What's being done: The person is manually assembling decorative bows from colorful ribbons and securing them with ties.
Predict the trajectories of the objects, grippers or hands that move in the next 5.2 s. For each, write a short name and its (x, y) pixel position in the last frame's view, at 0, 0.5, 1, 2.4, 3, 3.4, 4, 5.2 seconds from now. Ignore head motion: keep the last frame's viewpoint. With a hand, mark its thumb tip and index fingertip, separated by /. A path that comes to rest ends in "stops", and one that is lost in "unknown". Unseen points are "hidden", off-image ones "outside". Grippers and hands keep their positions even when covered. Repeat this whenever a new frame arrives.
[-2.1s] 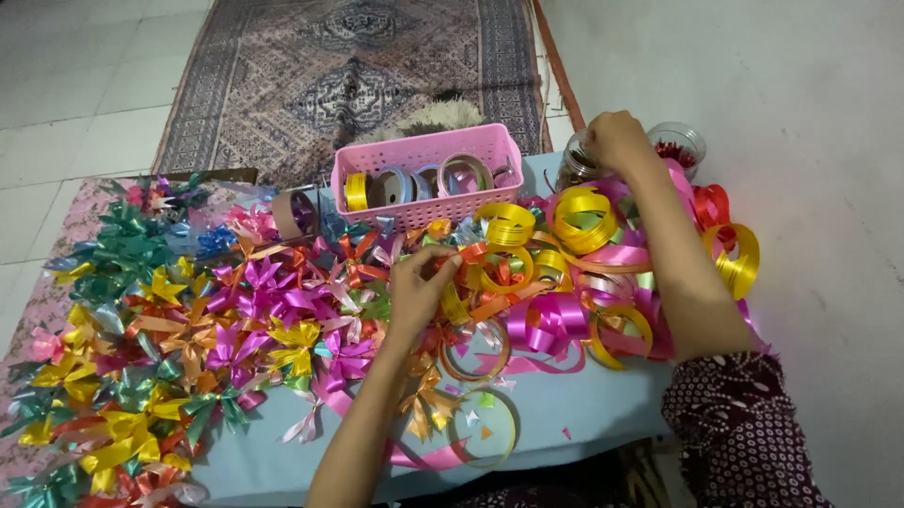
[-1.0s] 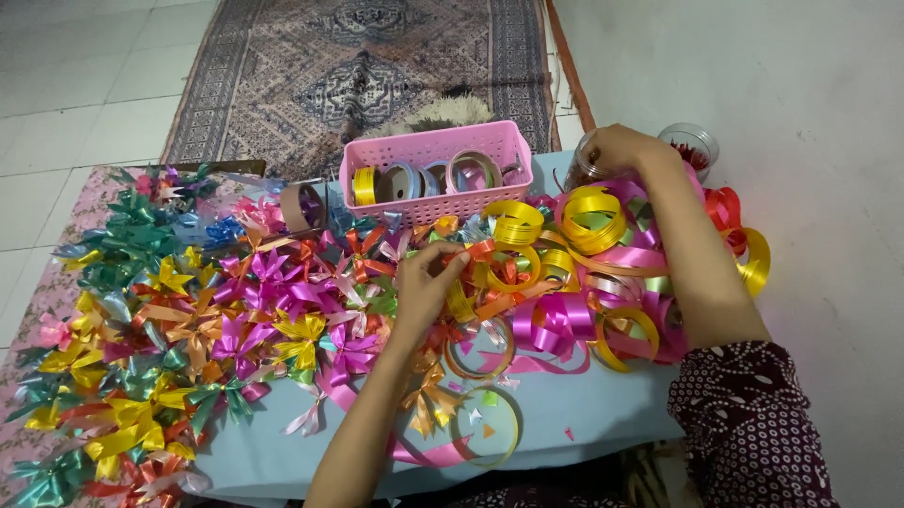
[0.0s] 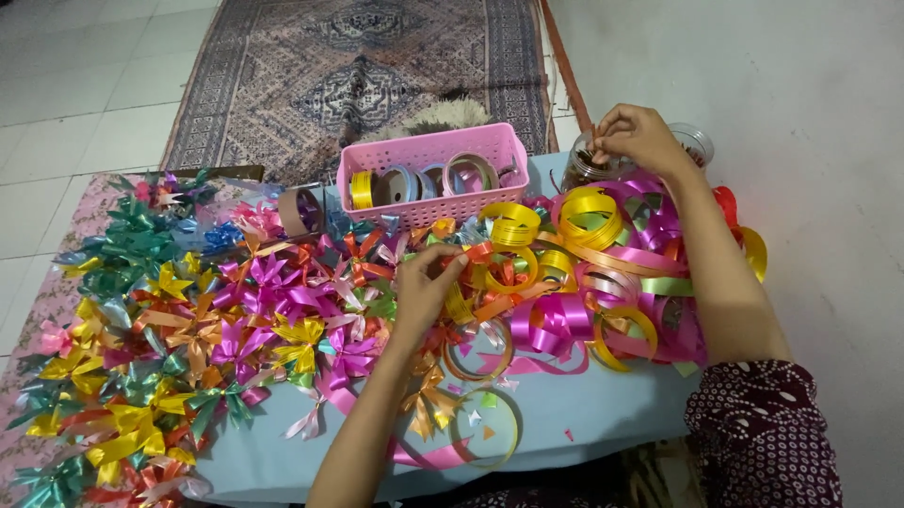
orange ribbon bow: (473, 254) (473, 252) (466, 247) (472, 246) (459, 245) (486, 271) (490, 282) (468, 254)
gold twist tie: (593, 147) (596, 143) (569, 149) (465, 256) (459, 253) (470, 259) (479, 264) (461, 254)
left hand: (465, 261)/(464, 256) (465, 259)/(465, 256) (459, 255)/(460, 253) (465, 256)/(460, 253) (453, 247)/(449, 246) (480, 272)/(475, 278) (483, 279)/(483, 279) (460, 260)/(456, 259)
right hand: (599, 148)/(599, 133) (608, 137)/(605, 133) (583, 135)/(595, 131) (467, 261)/(469, 251) (470, 259)/(471, 255) (482, 253)/(472, 250) (484, 272)/(483, 264) (480, 269)/(472, 239)

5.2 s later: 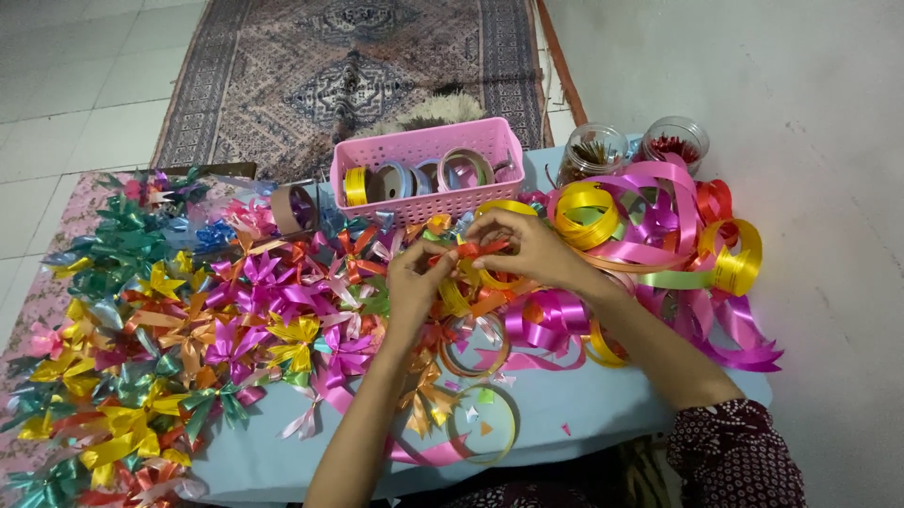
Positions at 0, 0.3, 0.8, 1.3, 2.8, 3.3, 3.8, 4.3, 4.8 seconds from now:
orange ribbon bow: (465, 251) (456, 246) (454, 249) (449, 256) (460, 263) stops
left hand: (457, 256)/(453, 256) (448, 251)/(443, 251) (451, 249)/(441, 247) (461, 256)/(448, 237) (466, 258)/(465, 256) (455, 253)/(459, 252) (468, 256)/(465, 254) (457, 251)/(456, 250) (457, 255)/(454, 254)
right hand: (477, 266)/(468, 236) (475, 262)/(471, 242) (467, 266)/(470, 255) (466, 250)/(463, 242) (470, 250)/(468, 244) (459, 256)/(457, 257) (470, 247)/(468, 241) (466, 267)/(464, 247) (471, 263)/(464, 255)

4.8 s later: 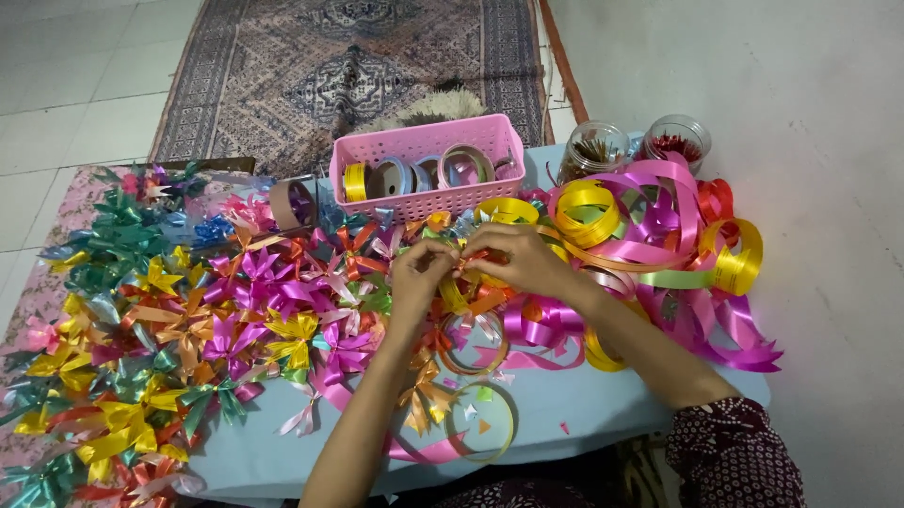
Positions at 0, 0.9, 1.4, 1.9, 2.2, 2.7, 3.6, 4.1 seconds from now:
left hand: (457, 255)/(454, 254) (464, 257)/(462, 253) (461, 259)/(458, 258) (455, 248)/(456, 253) (451, 244)/(450, 248) (457, 250)/(451, 256) (462, 255)/(462, 251) (477, 273)/(469, 248)

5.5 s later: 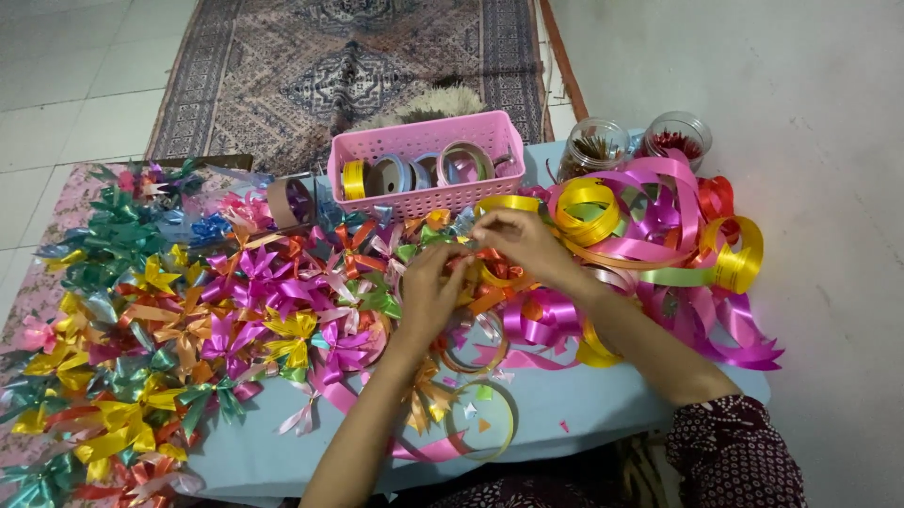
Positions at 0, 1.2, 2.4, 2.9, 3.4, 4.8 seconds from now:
orange ribbon bow: (463, 260) (454, 273) (453, 259) (461, 244) (494, 273) (441, 238)
left hand: (471, 259)/(470, 255) (455, 258)/(459, 250) (464, 256)/(464, 247) (452, 254)/(457, 237) (482, 288)/(488, 279) (457, 252)/(445, 250)
right hand: (477, 237)/(471, 235) (467, 259)/(461, 260) (469, 247)/(468, 244) (473, 247)/(476, 240) (500, 267)/(492, 267) (464, 270)/(463, 266)

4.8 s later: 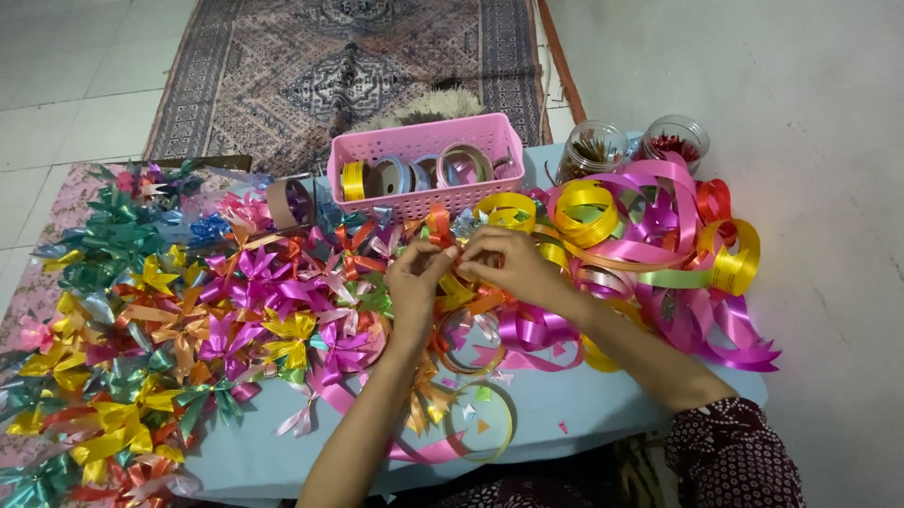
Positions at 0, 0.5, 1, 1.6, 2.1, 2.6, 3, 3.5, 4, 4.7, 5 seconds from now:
orange ribbon bow: (442, 237) (445, 237) (462, 244) (464, 248) (462, 244) (452, 248) (463, 247) (466, 255) (444, 246) (455, 250) (449, 252)
left hand: (458, 251)/(446, 249) (459, 250)/(450, 248) (474, 266)/(468, 261) (461, 258)/(461, 260) (455, 253)/(456, 256) (446, 248)/(442, 251) (457, 256)/(450, 256) (470, 265)/(460, 265) (447, 247)/(440, 255) (456, 255)/(448, 264) (445, 249)/(439, 258)
right hand: (465, 269)/(464, 266) (470, 244)/(467, 237) (469, 250)/(473, 248) (471, 246)/(473, 245) (472, 243)/(472, 243) (467, 259)/(466, 256) (481, 246)/(477, 247) (486, 247)/(482, 248) (467, 270)/(466, 267) (459, 271)/(458, 268) (459, 268)/(453, 272)

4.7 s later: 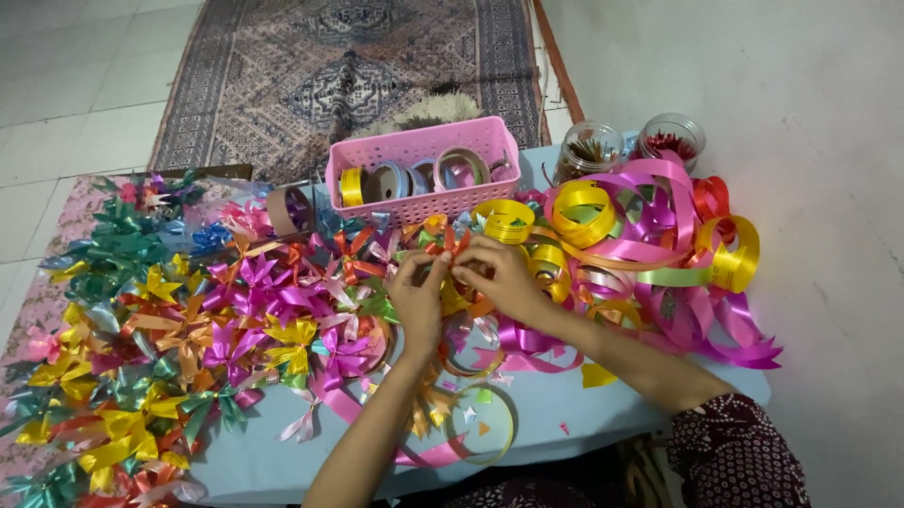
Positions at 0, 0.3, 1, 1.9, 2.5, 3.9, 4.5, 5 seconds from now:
orange ribbon bow: (451, 250) (445, 251) (447, 251) (449, 255) (441, 256) (288, 264) stops
yellow ribbon strip: (452, 296) (452, 296) (452, 296) (452, 296) (452, 296) (452, 296) (472, 260) (472, 261)
left hand: (452, 255)/(445, 263) (441, 249)/(435, 258) (440, 248)/(434, 260) (445, 250)/(444, 263) (437, 248)/(430, 261) (298, 267)/(272, 249) (473, 281)/(486, 257) (460, 273)/(458, 274)
right hand: (456, 270)/(455, 267) (455, 268)/(449, 271) (461, 260)/(458, 261) (454, 277)/(450, 275) (465, 255)/(455, 251) (499, 227)/(486, 227) (502, 277)/(494, 275) (501, 266)/(503, 270)

